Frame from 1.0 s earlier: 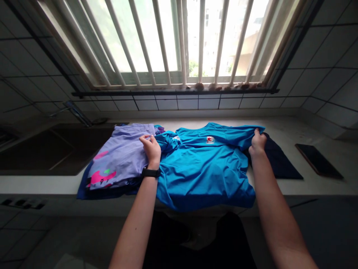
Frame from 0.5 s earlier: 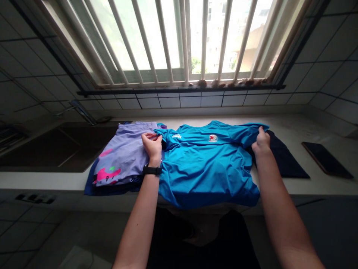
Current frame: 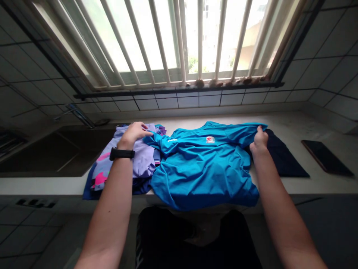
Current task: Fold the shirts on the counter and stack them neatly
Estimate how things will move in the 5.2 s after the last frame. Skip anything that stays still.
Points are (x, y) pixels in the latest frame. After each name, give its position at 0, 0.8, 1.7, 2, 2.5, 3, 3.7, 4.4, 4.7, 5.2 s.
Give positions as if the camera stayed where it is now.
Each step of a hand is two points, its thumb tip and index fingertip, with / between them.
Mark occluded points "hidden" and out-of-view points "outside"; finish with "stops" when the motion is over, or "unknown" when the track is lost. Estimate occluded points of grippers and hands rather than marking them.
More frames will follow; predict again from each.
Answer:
left hand: (153, 138)/(149, 131) (163, 130)/(162, 132) (180, 141)/(181, 136) (160, 137)/(154, 129) (161, 130)/(160, 128) (171, 133)/(172, 132) (183, 142)/(181, 143) (182, 142)/(182, 144) (181, 138)/(175, 136) (185, 128)/(183, 126)
right hand: (259, 124)/(255, 128) (217, 143)/(212, 139) (236, 134)/(239, 126) (249, 134)/(250, 129) (233, 132)/(237, 123) (222, 147)/(221, 145) (220, 142)/(218, 143) (221, 140)/(221, 142) (220, 134)/(224, 132) (214, 126)/(217, 124)

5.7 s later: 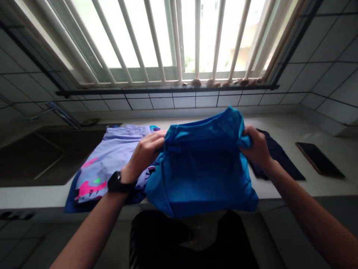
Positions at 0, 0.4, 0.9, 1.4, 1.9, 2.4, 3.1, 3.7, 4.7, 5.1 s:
turquoise T-shirt: (202, 163) (205, 188) (204, 188) (199, 184) (206, 172) (206, 166) (202, 172) (199, 172) (196, 156) (198, 156)
left hand: (164, 145)/(171, 146) (148, 203)/(157, 211) (179, 175)/(178, 171) (169, 169)/(165, 157) (178, 179)/(177, 170) (172, 145)/(177, 148) (165, 202)/(182, 198) (164, 203)/(177, 195) (185, 158)/(186, 155) (188, 142)/(190, 141)
right hand: (234, 141)/(237, 140) (247, 212)/(250, 213) (222, 161)/(214, 154) (178, 151)/(180, 150) (213, 146)/(220, 149) (228, 166)/(228, 159) (241, 196)/(225, 190) (240, 199)/(226, 192) (203, 156)/(201, 153) (209, 138)/(207, 140)

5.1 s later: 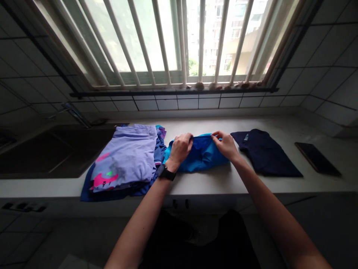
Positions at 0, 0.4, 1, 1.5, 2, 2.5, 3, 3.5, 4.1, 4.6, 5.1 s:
turquoise T-shirt: (200, 153) (201, 154) (196, 154) (199, 151) (201, 154) (196, 163) (119, 139) (116, 154) (123, 147) (125, 153) (125, 153)
left hand: (191, 140)/(194, 139) (177, 164)/(183, 166) (175, 147)/(178, 147) (186, 161)/(194, 160) (182, 154)/(182, 151) (191, 173)/(178, 169) (148, 151)/(131, 140) (106, 149)/(104, 140) (130, 151)/(130, 145) (132, 150)/(132, 143) (141, 150)/(138, 143)
right hand: (211, 137)/(210, 138) (212, 180)/(212, 180) (209, 147)/(206, 147) (204, 168)/(198, 168) (206, 144)/(205, 132) (189, 152)/(188, 144) (148, 115)/(149, 97) (142, 143)/(143, 133) (145, 165)/(140, 161) (203, 139)/(198, 138) (235, 143)/(237, 137)

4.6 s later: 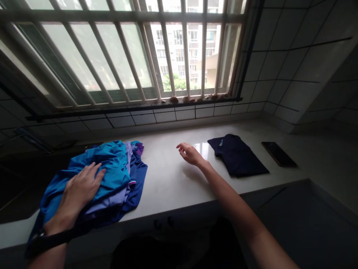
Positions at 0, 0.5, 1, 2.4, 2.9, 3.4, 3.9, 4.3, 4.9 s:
navy shirt with patterned patches: (237, 155) (238, 155) (210, 160) (194, 161) (189, 163) (188, 161) (186, 165) (186, 166) (188, 167)
left hand: (103, 173)/(104, 166) (113, 172)/(111, 164) (117, 171)/(115, 162) (174, 155)/(176, 148) (175, 149)/(174, 152) (166, 143)/(167, 146) (172, 147)/(170, 151) (171, 147)/(171, 146) (181, 159)/(178, 155)
right hand: (180, 150)/(176, 150) (212, 150)/(213, 144) (196, 153)/(190, 148) (203, 135)/(202, 140) (192, 140)/(192, 142) (196, 142)/(195, 136) (188, 148)/(188, 143) (187, 149)/(184, 143) (187, 153)/(195, 153)

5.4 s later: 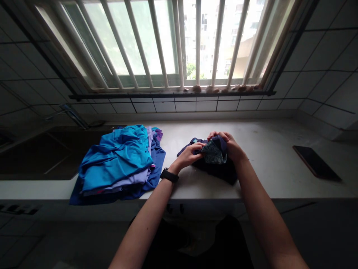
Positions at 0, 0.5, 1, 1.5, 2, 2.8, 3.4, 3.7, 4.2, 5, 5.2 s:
navy shirt with patterned patches: (214, 158) (214, 157) (210, 160) (210, 155) (204, 125) (209, 113) (211, 151) (211, 165) (225, 165) (194, 159) (201, 154)
left hand: (207, 155)/(205, 156) (206, 157)/(205, 153) (199, 144)/(190, 141) (206, 153)/(201, 144) (182, 117)/(173, 121) (154, 90)/(152, 103) (189, 151)/(186, 158) (198, 161)/(200, 157) (215, 163)/(214, 155) (205, 160)/(206, 151) (199, 169)/(201, 168)
right hand: (214, 141)/(225, 142) (205, 141)/(207, 138) (205, 153)/(197, 136) (207, 126)/(205, 127) (216, 73)/(224, 76) (283, 67)/(282, 60) (231, 109)/(227, 112) (222, 128)/(219, 130) (223, 133)/(226, 139) (215, 148)/(213, 144) (221, 131)/(224, 129)

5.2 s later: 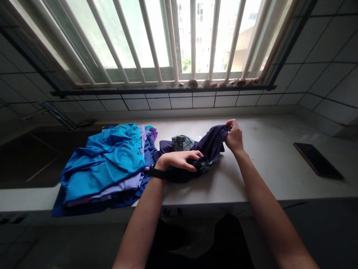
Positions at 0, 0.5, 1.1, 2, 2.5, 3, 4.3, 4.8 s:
navy shirt with patterned patches: (199, 155) (195, 161) (198, 152) (199, 150) (197, 151) (195, 152) (192, 155) (195, 142)
left hand: (197, 172)/(199, 171) (198, 158)/(199, 149) (196, 144)/(187, 153) (173, 129)/(174, 132) (186, 134)/(186, 137) (173, 132)/(182, 136) (186, 131)/(185, 132) (163, 129)/(157, 123)
right hand: (220, 129)/(224, 127) (204, 143)/(208, 143) (228, 121)/(225, 129) (225, 121)/(224, 127) (220, 125)/(222, 129) (208, 133)/(212, 139) (202, 143)/(203, 145) (237, 119)/(238, 119)

